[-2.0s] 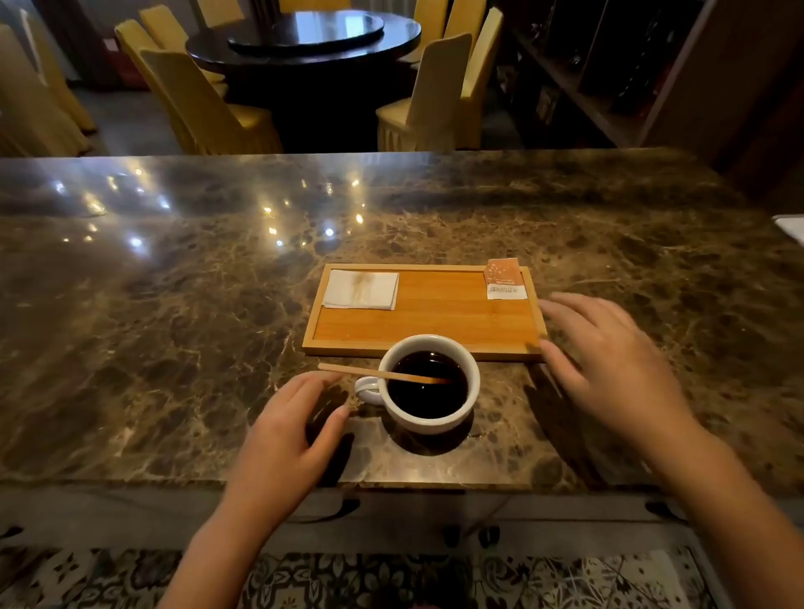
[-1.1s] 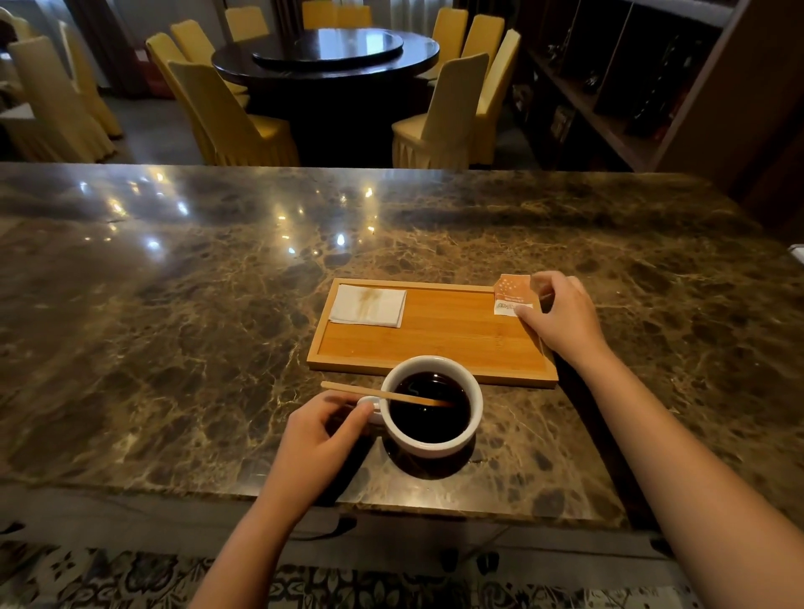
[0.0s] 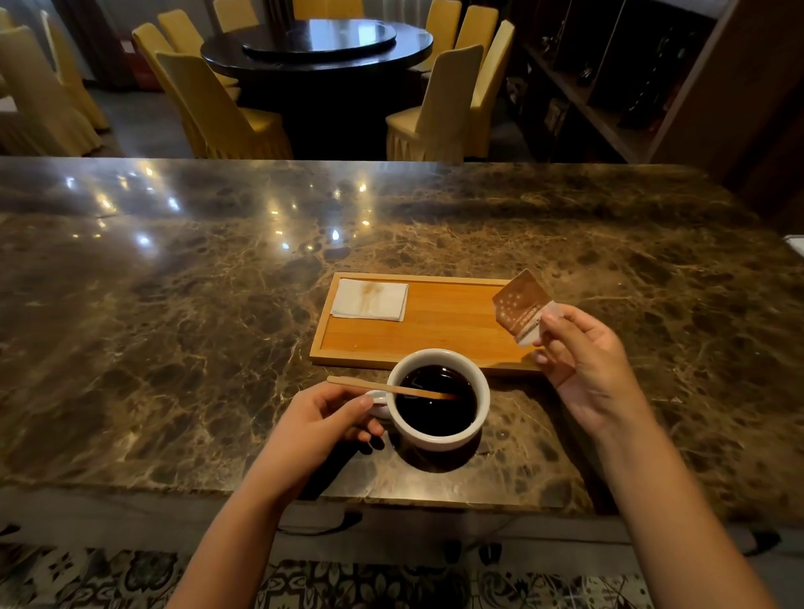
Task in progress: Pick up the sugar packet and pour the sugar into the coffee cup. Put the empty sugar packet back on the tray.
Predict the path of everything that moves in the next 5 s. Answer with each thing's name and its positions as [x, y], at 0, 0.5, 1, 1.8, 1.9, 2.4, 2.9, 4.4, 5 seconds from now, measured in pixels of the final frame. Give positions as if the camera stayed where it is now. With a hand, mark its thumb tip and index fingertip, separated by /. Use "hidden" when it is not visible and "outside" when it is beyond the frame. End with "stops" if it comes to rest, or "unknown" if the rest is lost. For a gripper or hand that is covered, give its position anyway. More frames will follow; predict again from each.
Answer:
orange and white sugar packet: [524, 306] [515, 322] [460, 332] [458, 333] [455, 336] [486, 330] [535, 281] hidden [514, 304]
wooden stirring stick: [391, 388] [391, 388] [391, 388] [391, 388] [391, 388] [391, 388] [391, 388] [391, 388] [434, 386]
right hand: [539, 314]/[535, 310] [522, 334]/[523, 323] [481, 336]/[477, 329] [474, 330]/[475, 322] [471, 335]/[470, 325] [506, 313]/[499, 318] [544, 301]/[548, 300] [428, 317]/[423, 294] [376, 333]/[366, 327]

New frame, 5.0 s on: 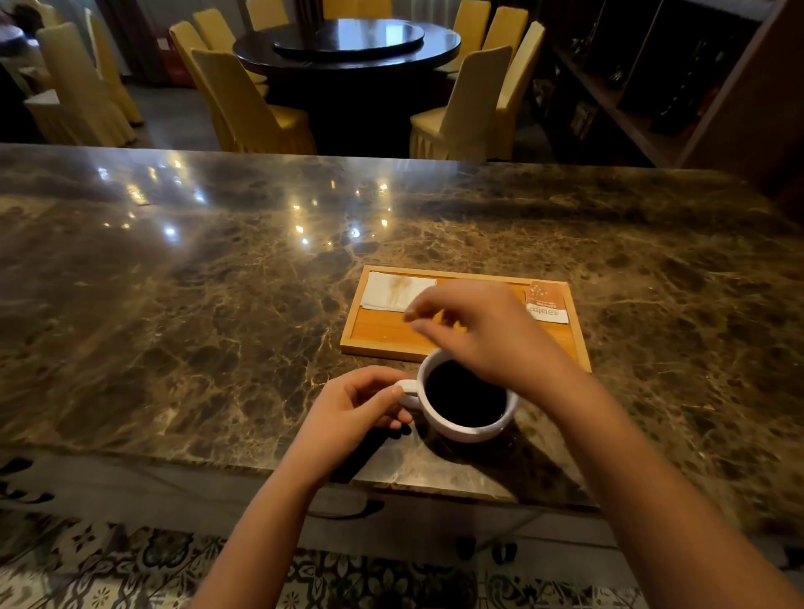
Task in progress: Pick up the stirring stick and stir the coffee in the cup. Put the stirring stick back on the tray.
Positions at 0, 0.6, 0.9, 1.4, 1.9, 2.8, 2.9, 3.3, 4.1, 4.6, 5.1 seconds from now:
wooden stirring stick: [461, 378] [508, 378] [512, 357] [491, 373] [527, 366] [520, 382] [506, 386] [511, 362] [542, 349] [539, 331] [454, 229]
right hand: [411, 323]/[401, 317] [534, 368]/[521, 362] [535, 341]/[522, 346] [512, 357]/[494, 360] [541, 354]/[528, 360] [535, 362]/[521, 371] [519, 363]/[504, 370] [531, 357]/[517, 359] [560, 324]/[546, 332] [567, 298]/[559, 274] [463, 216]/[456, 199]

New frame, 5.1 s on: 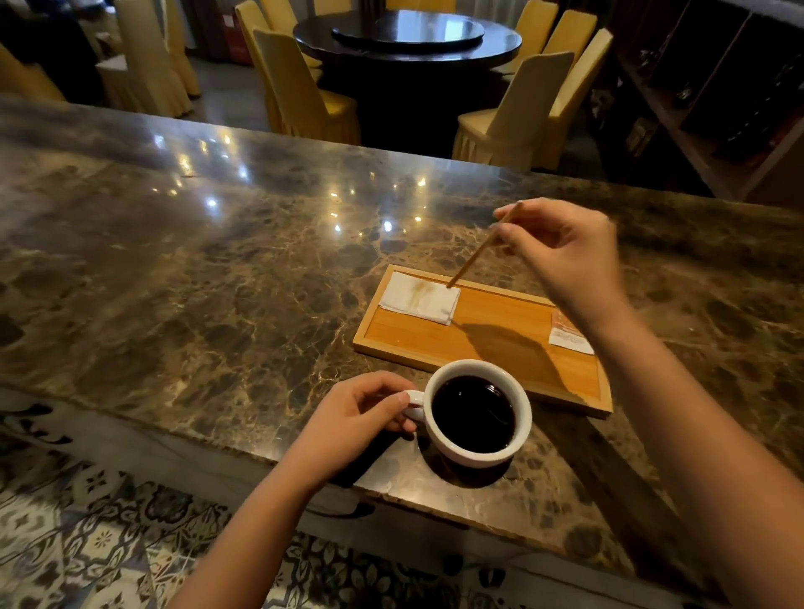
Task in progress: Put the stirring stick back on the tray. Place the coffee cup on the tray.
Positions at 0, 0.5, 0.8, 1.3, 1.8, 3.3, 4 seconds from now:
wooden stirring stick: [485, 244] [400, 314] [399, 324] [410, 329] stops
white coffee cup: [476, 413] [476, 413] [476, 413] [476, 413] [468, 411] [515, 299] [512, 300]
left hand: [405, 397]/[423, 395] [407, 396]/[424, 392] [408, 395]/[423, 393] [411, 394]/[421, 402] [410, 388]/[420, 408] [467, 284]/[476, 301] [464, 280]/[463, 284]
right hand: [496, 229]/[492, 210] [402, 317]/[397, 310] [395, 341]/[402, 332] [517, 344]/[515, 325] [563, 478]/[563, 441] stops

